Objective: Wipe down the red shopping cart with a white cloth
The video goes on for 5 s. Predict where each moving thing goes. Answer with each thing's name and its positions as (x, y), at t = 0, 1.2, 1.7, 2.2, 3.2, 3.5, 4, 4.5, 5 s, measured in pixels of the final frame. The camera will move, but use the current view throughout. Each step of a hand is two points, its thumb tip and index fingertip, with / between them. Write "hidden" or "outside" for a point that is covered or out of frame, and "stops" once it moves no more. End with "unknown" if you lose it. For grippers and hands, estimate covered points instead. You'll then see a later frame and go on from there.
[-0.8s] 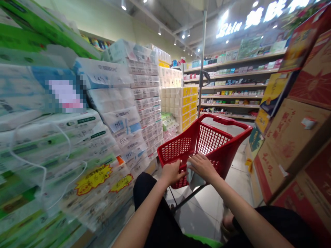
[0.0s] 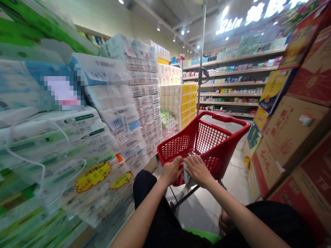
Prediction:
white cloth: (188, 174) (207, 180) (212, 183) (205, 189) (203, 187) (216, 186) (201, 188) (207, 191) (191, 186)
left hand: (183, 168)/(182, 159) (188, 177)/(182, 169) (195, 175)/(190, 170) (200, 177)/(195, 173) (195, 177)/(192, 174) (197, 178)/(193, 175) (191, 172)/(193, 166) (210, 178)/(207, 176) (192, 176)/(190, 173)
right hand: (187, 167)/(184, 160) (201, 166)/(202, 168) (207, 174)/(205, 165) (202, 175)/(202, 176) (198, 174)/(201, 175) (211, 177)/(211, 175) (204, 173)/(199, 167) (214, 174)/(208, 167) (212, 175)/(208, 175)

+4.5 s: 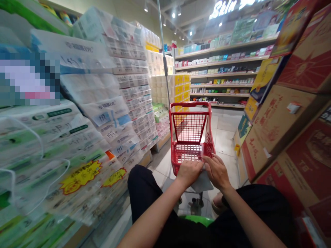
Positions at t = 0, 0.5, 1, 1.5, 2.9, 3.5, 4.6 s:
red shopping cart: (191, 142) (192, 142) (193, 141) (191, 141) (183, 142) stops
white cloth: (201, 181) (184, 178) (199, 181) (188, 178) (192, 183) (188, 176) (193, 180)
left hand: (203, 169)/(200, 167) (185, 169)/(184, 166) (201, 171)/(198, 167) (187, 166)/(188, 164) (203, 175)/(198, 169) (196, 167)/(192, 161) (201, 169)/(197, 163)
right hand: (207, 165)/(201, 158) (205, 166)/(201, 166) (210, 166)/(207, 166) (211, 159)/(208, 161) (204, 162)/(202, 165) (207, 162)/(206, 166) (208, 160)/(207, 165)

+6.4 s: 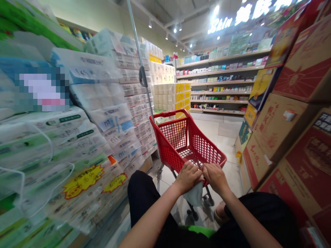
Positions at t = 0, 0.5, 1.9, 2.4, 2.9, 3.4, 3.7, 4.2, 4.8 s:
red shopping cart: (185, 147) (185, 147) (184, 148) (182, 146) (183, 145) (181, 144) (180, 144) (179, 144) (181, 146)
white cloth: (194, 193) (184, 185) (220, 172) (220, 167) (204, 177) (214, 157) (203, 171) (209, 172) (204, 166)
left hand: (204, 180)/(200, 175) (190, 172)/(190, 168) (191, 163)/(189, 167) (203, 180)/(200, 172) (199, 172)/(200, 166) (201, 172)/(197, 166) (199, 169)/(198, 161) (196, 163)/(195, 153) (195, 158)/(193, 151)
right hand: (205, 168)/(204, 172) (204, 169)/(199, 168) (222, 164)/(217, 160) (222, 158)/(217, 153) (203, 170)/(202, 163) (217, 155)/(214, 150) (207, 165)/(203, 157) (209, 166)/(207, 160) (203, 158)/(202, 153)

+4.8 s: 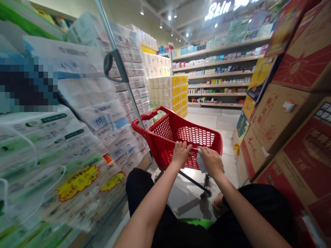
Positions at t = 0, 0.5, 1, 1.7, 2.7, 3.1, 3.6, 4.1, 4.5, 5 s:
white cloth: (202, 161) (215, 163) (202, 159) (203, 168) (203, 164) (207, 165) (213, 170) (189, 162) (181, 160) (198, 163)
left hand: (192, 153)/(191, 146) (198, 155)/(195, 148) (197, 154)/(195, 146) (196, 153)/(197, 147) (194, 158)/(198, 147) (200, 157)/(200, 149) (215, 158)/(215, 155) (185, 150)/(188, 149) (179, 148)/(180, 147) (197, 153)/(197, 151)
right hand: (201, 153)/(200, 148) (215, 156)/(216, 153) (203, 155)/(202, 151) (199, 154)/(197, 152) (207, 154)/(203, 147) (222, 154)/(219, 155) (220, 155)/(216, 157) (220, 156)/(215, 157) (215, 155)/(215, 158) (206, 158)/(206, 155)

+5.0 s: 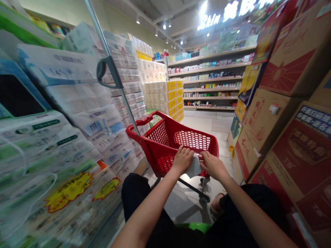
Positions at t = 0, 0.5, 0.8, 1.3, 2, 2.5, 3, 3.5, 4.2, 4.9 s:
white cloth: (193, 166) (176, 162) (173, 162) (189, 166) (178, 167) (187, 176) (186, 179) (181, 178) (183, 176) (189, 171)
left hand: (191, 156)/(192, 154) (175, 152)/(177, 150) (176, 154)/(174, 149) (191, 157)/(188, 153) (180, 155)/(180, 153) (191, 167)/(188, 165) (189, 169)/(186, 168) (186, 164)/(183, 165) (178, 156)/(176, 154) (185, 173)/(185, 160)
right hand: (200, 160)/(201, 157) (203, 162)/(206, 162) (200, 164)/(203, 161) (200, 166)/(201, 163) (201, 169)/(200, 162) (197, 168)/(195, 164) (195, 171)/(190, 160) (197, 168)/(195, 161) (183, 164)/(183, 159) (189, 166)/(188, 164)

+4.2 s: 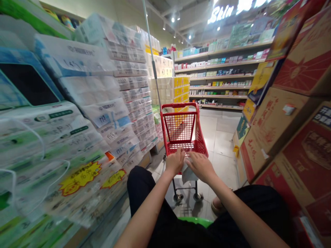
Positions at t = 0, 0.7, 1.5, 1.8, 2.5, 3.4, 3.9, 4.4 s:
white cloth: (188, 172) (194, 167) (184, 169) (187, 171) (188, 173) (187, 173) (202, 170) (192, 171)
left hand: (183, 152)/(182, 150) (190, 169)/(190, 156) (179, 163)/(183, 154) (180, 165)/(183, 153) (183, 166)/(188, 154) (183, 168)/(188, 158) (183, 168)/(185, 159) (183, 167)/(185, 159)
right hand: (189, 160)/(188, 155) (194, 162)/(193, 160) (185, 163)/(187, 160) (186, 164)/(187, 162) (186, 165)/(185, 162) (186, 167)/(185, 162) (201, 164)/(201, 161) (194, 166)/(191, 161)

